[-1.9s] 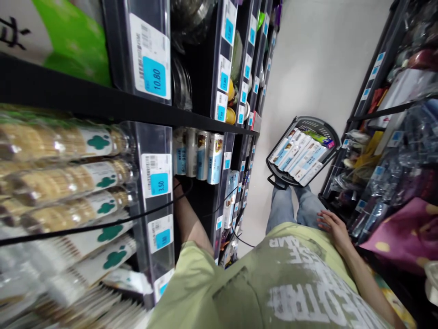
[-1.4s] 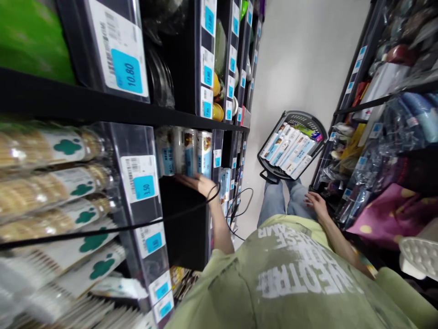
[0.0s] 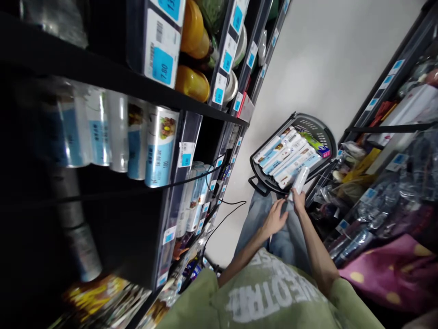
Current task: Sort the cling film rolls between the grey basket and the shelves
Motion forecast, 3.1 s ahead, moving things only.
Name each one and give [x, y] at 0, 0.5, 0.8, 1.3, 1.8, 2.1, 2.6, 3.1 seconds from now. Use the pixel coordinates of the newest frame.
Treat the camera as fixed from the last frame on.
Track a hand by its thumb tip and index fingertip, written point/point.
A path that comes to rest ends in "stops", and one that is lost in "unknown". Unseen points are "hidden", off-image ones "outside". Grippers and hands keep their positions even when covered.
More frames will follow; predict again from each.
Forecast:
blue and white cling film roll: [300, 180] [261, 184] [261, 178] [252, 179] [251, 186] [246, 203] [234, 308] outside
blue and white cling film roll: [297, 168] [297, 168] [297, 168] [299, 168] [285, 165] [287, 189] [293, 243] [240, 326]
left hand: [287, 212]/[288, 199] [265, 178]/[262, 176] [259, 176]/[257, 173] [249, 173]/[249, 168] [255, 186]/[249, 171] [256, 215]/[239, 187] outside/[227, 287] outside
right hand: [291, 188]/[295, 189] [262, 200]/[266, 193] [270, 192]/[272, 181] [277, 169]/[282, 166] [275, 165]/[277, 166] [292, 196]/[282, 199] [291, 299]/[287, 258] outside

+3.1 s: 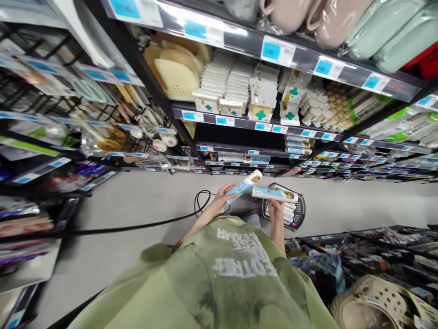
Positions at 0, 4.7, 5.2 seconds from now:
blue and white cling film roll: [244, 186] [284, 133] hidden
blue and white cling film roll: [275, 194] [276, 216] [278, 218]
left hand: [239, 195]/[238, 185] [276, 133]/[275, 128] unknown
right hand: [271, 198]/[278, 189] [285, 216]/[279, 214] [287, 218]/[282, 216]

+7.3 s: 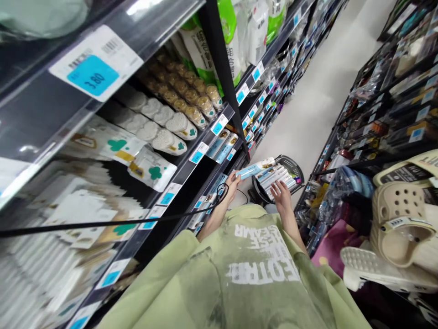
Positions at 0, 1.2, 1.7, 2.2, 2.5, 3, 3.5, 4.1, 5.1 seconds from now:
blue and white cling film roll: [255, 168] [211, 144] [213, 143] [215, 141] [215, 141] [215, 141] hidden hidden hidden
blue and white cling film roll: hidden hidden hidden hidden hidden [267, 168] [267, 168] [270, 168] [289, 190]
blue and white cling film roll: hidden hidden hidden hidden hidden [269, 171] [269, 171] [271, 173] [298, 191]
left hand: [241, 174]/[238, 172] [204, 147]/[200, 146] unknown
right hand: [276, 182]/[281, 182] [289, 200]/[291, 201] [286, 201]/[288, 201] [285, 201]/[288, 202] [285, 203]/[287, 205] [281, 218]/[281, 218] unknown

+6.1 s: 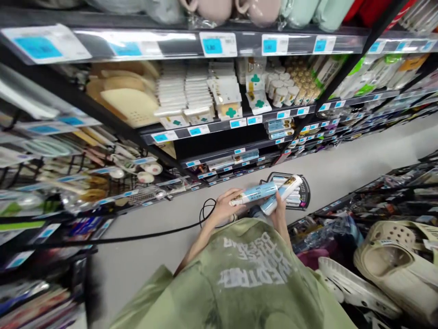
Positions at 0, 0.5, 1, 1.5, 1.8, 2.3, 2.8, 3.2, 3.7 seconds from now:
blue and white cling film roll: [255, 194] [241, 199] [225, 185] [233, 190] [240, 197] [242, 200] [246, 200] [259, 201] [286, 175]
blue and white cling film roll: [281, 195] [265, 198] [255, 206] [267, 203] [276, 203] [278, 206] [282, 206] [291, 208] [320, 194]
left hand: [245, 203]/[246, 189] [238, 211]/[237, 196] [242, 195]/[239, 189] [232, 193]/[232, 182] [227, 192]/[221, 175] [226, 192]/[224, 181] [226, 192]/[227, 183] [240, 197]/[239, 190] [261, 174]/[257, 169]
right hand: [276, 190]/[276, 190] [258, 196]/[262, 189] [244, 207]/[254, 195] [258, 202]/[269, 196] [270, 200]/[277, 193] [268, 202]/[278, 196] [272, 203]/[280, 199] [278, 206]/[287, 202] [310, 191]/[309, 191]

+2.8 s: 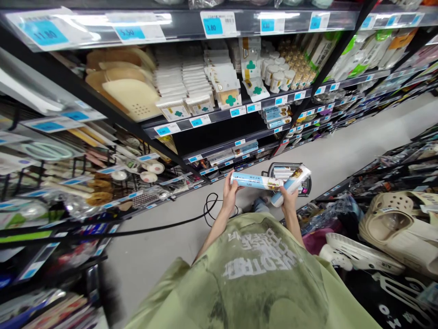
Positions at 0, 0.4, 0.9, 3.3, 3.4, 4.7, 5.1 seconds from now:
blue and white cling film roll: [257, 181] [265, 185] [278, 164] hidden hidden hidden hidden
blue and white cling film roll: [290, 186] [296, 189] [317, 176] [332, 171] [327, 170] [311, 160] [287, 171]
left hand: [235, 178]/[234, 171] [248, 183]/[245, 178] [265, 160]/[261, 156] [285, 148]/[282, 143] [303, 162]/[299, 164] [301, 152]/[296, 150] [280, 162]/[276, 161]
right hand: [279, 186]/[286, 182] [285, 188]/[292, 185] [314, 171]/[313, 172] [341, 165]/[329, 167] [337, 164]/[324, 168] [324, 165]/[322, 167] [297, 177]/[296, 182]

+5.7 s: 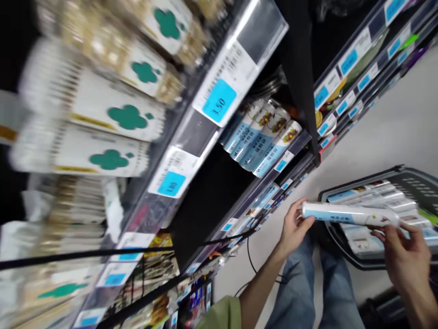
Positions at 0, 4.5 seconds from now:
blue and white cling film roll: [350, 216] [256, 140]
left hand: [315, 217]/[306, 198] [264, 214]/[250, 210]
right hand: [383, 227]/[393, 225] [345, 234]/[354, 235]

